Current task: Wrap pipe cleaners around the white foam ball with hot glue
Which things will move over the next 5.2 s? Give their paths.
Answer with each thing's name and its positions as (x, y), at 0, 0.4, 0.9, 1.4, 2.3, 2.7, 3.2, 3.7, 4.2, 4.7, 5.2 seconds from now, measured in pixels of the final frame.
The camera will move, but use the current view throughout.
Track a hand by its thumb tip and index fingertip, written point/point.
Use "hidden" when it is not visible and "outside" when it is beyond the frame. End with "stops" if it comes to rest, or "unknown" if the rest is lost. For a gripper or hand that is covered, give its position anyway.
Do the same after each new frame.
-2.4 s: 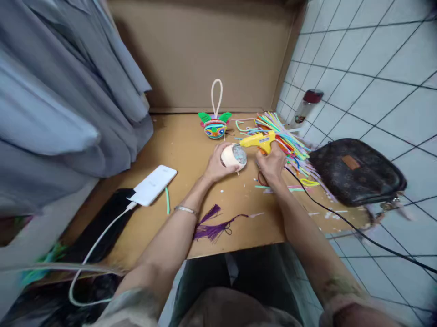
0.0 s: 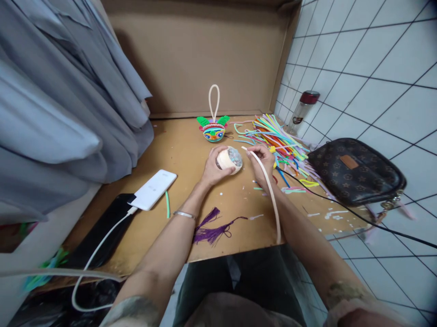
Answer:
long cream pipe cleaner: (270, 189) (248, 208) (243, 216) (256, 218) (265, 214) (269, 212) (254, 218) (239, 224) (245, 225) (249, 222) (249, 224)
right hand: (247, 151)/(248, 152) (240, 162)/(232, 164) (238, 162)/(230, 164) (238, 161)/(230, 163) (239, 163)/(232, 165) (239, 162)/(233, 165) (238, 162)/(231, 164) stops

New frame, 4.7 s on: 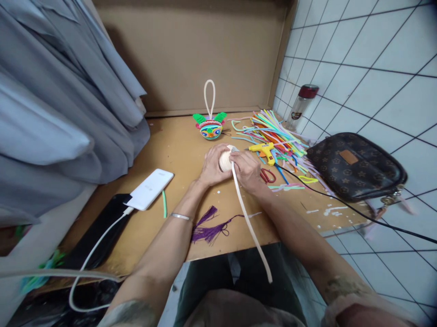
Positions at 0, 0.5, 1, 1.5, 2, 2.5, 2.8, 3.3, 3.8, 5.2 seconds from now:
foam ball wrapped in cream pipe cleaners: (228, 159) (228, 160) (229, 160) (226, 158) (219, 153) (221, 155) (224, 156) (227, 155) (219, 152) (222, 157)
yellow hot glue gun: (263, 150) (263, 150) (263, 150) (263, 150) (263, 150) (263, 150) (263, 150) (263, 150) (263, 150) (261, 133)
long cream pipe cleaner: (247, 220) (247, 221) (250, 221) (272, 204) (248, 184) (191, 192) (176, 199) (242, 200) (208, 194) (170, 199)
left hand: (235, 170)/(230, 151) (236, 171)/(232, 152) (236, 169)/(232, 151) (234, 166)/(228, 150) (227, 159)/(213, 146) (225, 158)/(212, 145) (228, 160)/(216, 146) (229, 158)/(221, 147) (224, 155)/(210, 144) (225, 160)/(214, 147)
right hand: (232, 160)/(226, 161) (232, 160)/(226, 161) (233, 159)/(226, 160) (228, 161)/(221, 157) (228, 176)/(223, 152) (267, 151)/(262, 154) (241, 152)/(238, 152) (216, 168)/(216, 173) (270, 184)/(268, 192) (253, 139)/(262, 136)

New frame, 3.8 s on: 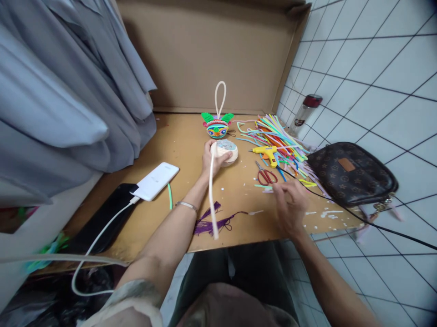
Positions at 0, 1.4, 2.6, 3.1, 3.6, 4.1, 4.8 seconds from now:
foam ball wrapped in cream pipe cleaners: (225, 151) (228, 156) (231, 158) stops
yellow hot glue gun: (266, 153) (267, 136) (276, 136) (262, 137) (253, 141) stops
long cream pipe cleaner: (211, 191) (175, 192) (176, 196) (178, 199) (182, 204) (180, 203) (183, 204)
left hand: (230, 154)/(216, 143) (231, 159)/(220, 145) (234, 163)/(226, 146) (235, 164)/(227, 147) stops
right hand: (274, 184)/(271, 191) (259, 141)/(267, 139) (267, 144)/(271, 144) (258, 146)/(262, 144) (253, 150)/(256, 143) (253, 151)/(256, 146) (254, 152)/(257, 149)

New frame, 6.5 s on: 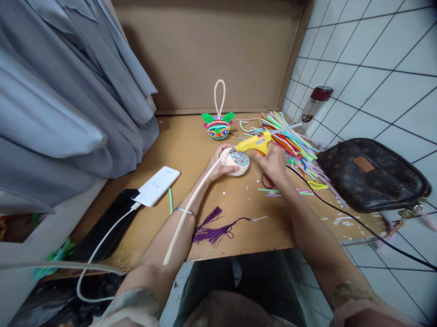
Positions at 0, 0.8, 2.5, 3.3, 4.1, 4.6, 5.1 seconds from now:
yellow hot glue gun: (255, 143) (256, 142) (265, 156) stops
long cream pipe cleaner: (186, 210) (192, 211) (205, 218) (304, 171) (303, 170) (303, 169) (301, 173)
left hand: (239, 170)/(231, 148) (239, 170)/(232, 148) (238, 164)/(232, 149) (240, 169)/(233, 149) (238, 169)/(233, 149) (241, 171)/(233, 149) (230, 149)/(233, 149)
right hand: (256, 153)/(260, 150) (257, 153)/(260, 150) (223, 171)/(214, 161) (241, 153)/(237, 155) (237, 158)/(234, 159) stops

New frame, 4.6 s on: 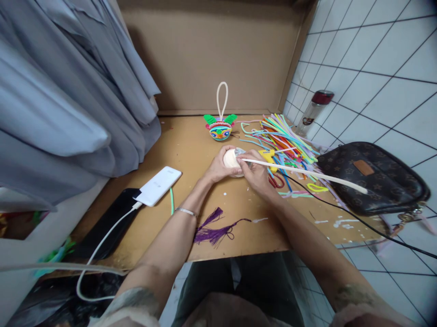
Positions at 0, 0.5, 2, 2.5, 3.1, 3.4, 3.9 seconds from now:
left hand: (243, 172)/(234, 150) (232, 150)/(234, 151) (234, 154)/(232, 151) stops

